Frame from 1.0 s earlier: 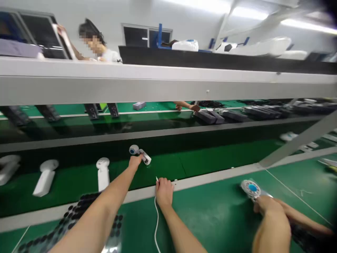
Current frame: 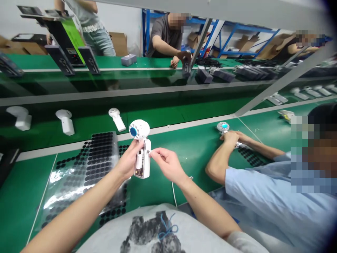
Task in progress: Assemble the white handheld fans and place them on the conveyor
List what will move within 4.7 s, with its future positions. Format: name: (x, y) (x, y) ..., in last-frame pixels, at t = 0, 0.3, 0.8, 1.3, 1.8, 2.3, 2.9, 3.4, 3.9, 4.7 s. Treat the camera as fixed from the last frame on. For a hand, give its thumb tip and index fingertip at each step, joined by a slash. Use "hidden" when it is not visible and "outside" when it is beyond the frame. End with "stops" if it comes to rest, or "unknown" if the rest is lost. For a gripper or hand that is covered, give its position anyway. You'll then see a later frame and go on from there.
white charging cable: (174, 191) (177, 196) (180, 198) (182, 193) (191, 199) hidden hidden (187, 187) (184, 194) (182, 197)
white handheld fan: (141, 149) (144, 155) (157, 162) (158, 157) (164, 128) (185, 134) stops
white handheld fan: (117, 119) (117, 119) (117, 119) (117, 119) (117, 119) (117, 119) (148, 114) (156, 140) (159, 152) (160, 157)
left hand: (145, 140)/(146, 139) (152, 147)/(150, 140) (164, 154)/(162, 149) (165, 152)/(161, 148) (168, 124)/(166, 125) (187, 132)/(184, 131) (152, 116)/(148, 113) (153, 134)/(160, 136) (160, 141)/(164, 148) (168, 151)/(165, 150)
right hand: (152, 152)/(148, 156) (155, 160)/(155, 169) (161, 166)/(163, 176) (160, 163)/(159, 170) (178, 155)/(178, 163) (178, 157)/(176, 165) (181, 153)/(174, 159) (174, 150)/(170, 154) (168, 158)/(166, 164) (164, 163)/(165, 171)

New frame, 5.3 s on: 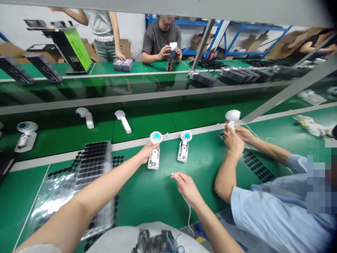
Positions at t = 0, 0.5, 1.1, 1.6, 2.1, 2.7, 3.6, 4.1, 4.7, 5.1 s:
white charging cable: (190, 213) (182, 199) (173, 203) (172, 222) (175, 232) (171, 225) (155, 174) (159, 174) (166, 222) (169, 235)
white handheld fan: (155, 150) (164, 147) stops
white handheld fan: (123, 121) (127, 117) (136, 144) (133, 172) (135, 184) (137, 180) (146, 148) stops
white handheld fan: (86, 117) (86, 117) (86, 117) (86, 117) (86, 117) (86, 117) (86, 117) (135, 108) (121, 177) (125, 203)
left hand: (160, 144)/(158, 147) (140, 120)/(129, 118) (142, 142)/(140, 140) (139, 155)/(143, 161) (147, 170)/(146, 170) (146, 166)/(144, 167) (130, 118)/(128, 121) (139, 112)/(136, 113) (141, 158)/(140, 160) (149, 174)/(149, 165)
right hand: (175, 172)/(173, 178) (170, 166)/(166, 173) (160, 162)/(156, 165) (151, 174)/(148, 180) (146, 188)/(149, 198) (150, 184)/(153, 192) (155, 172)/(156, 181) (159, 171)/(158, 180) (148, 176)/(144, 182) (146, 189)/(147, 200)

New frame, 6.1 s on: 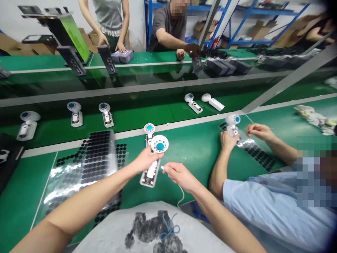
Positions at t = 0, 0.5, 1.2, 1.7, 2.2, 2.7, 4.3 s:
white charging cable: (182, 197) (176, 167) (179, 170) (171, 186) (169, 203) (159, 198) (161, 156)
white handheld fan: (154, 160) (172, 136) (167, 135) stops
white handheld fan: (106, 115) (106, 115) (117, 109) (137, 141) (141, 160) (140, 160) (202, 132)
white handheld fan: (75, 115) (75, 115) (75, 115) (75, 115) (75, 115) (75, 115) (121, 106)
left hand: (157, 149)/(155, 145) (178, 135)/(175, 132) (124, 113)/(120, 112) (142, 133)/(146, 137) (150, 151)/(149, 142) (143, 153)/(142, 146) (130, 109)/(124, 108)
right hand: (168, 167)/(168, 175) (177, 165)/(175, 173) (169, 150)/(167, 159) (153, 151)/(151, 159) (148, 166)/(150, 174) (143, 166)/(148, 176) (163, 153)/(160, 160)

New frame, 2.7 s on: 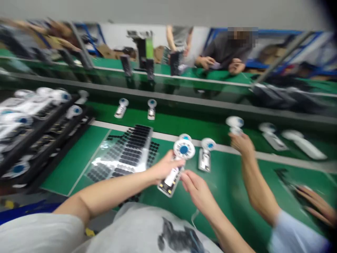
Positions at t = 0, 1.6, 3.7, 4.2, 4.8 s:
white charging cable: (193, 219) (198, 174) (236, 246) (235, 236) (249, 222)
white handheld fan: (176, 167) (252, 171) stops
white handheld fan: (152, 109) (167, 112) (215, 179) (210, 155) (235, 160)
left hand: (186, 163)/(183, 155) (174, 115)/(169, 113) (244, 176)/(237, 172) (215, 155)/(212, 153) (235, 157)/(235, 157)
right hand: (183, 176)/(184, 188) (202, 172)/(194, 177) (218, 186)/(214, 191) (222, 181)/(217, 186) (246, 181)/(239, 183)

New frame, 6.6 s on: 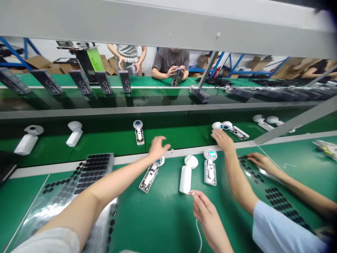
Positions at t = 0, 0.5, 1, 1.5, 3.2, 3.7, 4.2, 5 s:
white charging cable: (199, 232) (190, 221) outside outside (181, 219) outside outside outside
white handheld fan: (139, 132) (143, 131) (146, 194) (150, 215) (175, 171) stops
white handheld fan: (74, 134) (74, 134) (74, 134) (74, 134) (117, 130) (139, 176) (142, 213) (153, 206)
left hand: (169, 147)/(165, 140) (150, 134)/(146, 134) (153, 173)/(154, 172) (159, 186)/(158, 181) (127, 133)/(123, 132) (152, 160)/(152, 166) (160, 188)/(160, 186) (163, 198)/(163, 182)
right hand: (193, 194)/(190, 197) (182, 181)/(180, 188) (159, 191)/(158, 197) (160, 208)/(161, 215) (171, 191)/(170, 192) (167, 196)/(164, 197) (153, 211)/(154, 216) (158, 210)/(159, 215)

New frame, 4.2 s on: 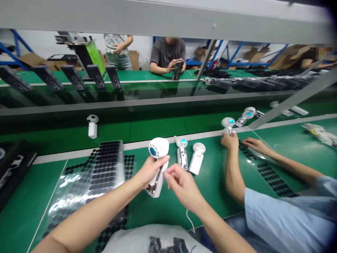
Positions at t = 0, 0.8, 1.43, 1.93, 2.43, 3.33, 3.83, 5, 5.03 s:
white charging cable: (189, 219) (189, 215) (207, 212) (204, 190) (193, 180) (189, 216) (185, 218) (203, 206) (202, 205)
white handheld fan: (157, 167) (162, 170) (199, 149) (191, 146) stops
white handheld fan with soccer-ball pattern: (93, 126) (93, 126) (93, 126) (93, 126) (108, 135) (158, 164) (160, 172) (159, 127) (159, 127)
left hand: (168, 156)/(167, 157) (170, 166)/(169, 157) (200, 145)/(199, 144) (174, 127)/(171, 121) unknown
right hand: (163, 173)/(164, 177) (167, 176)/(167, 180) (195, 176)/(192, 181) (198, 168)/(192, 173) (187, 159)/(182, 163) (166, 169)/(166, 174) (165, 177)/(166, 183) (191, 173)/(190, 182) (190, 173)/(189, 181)

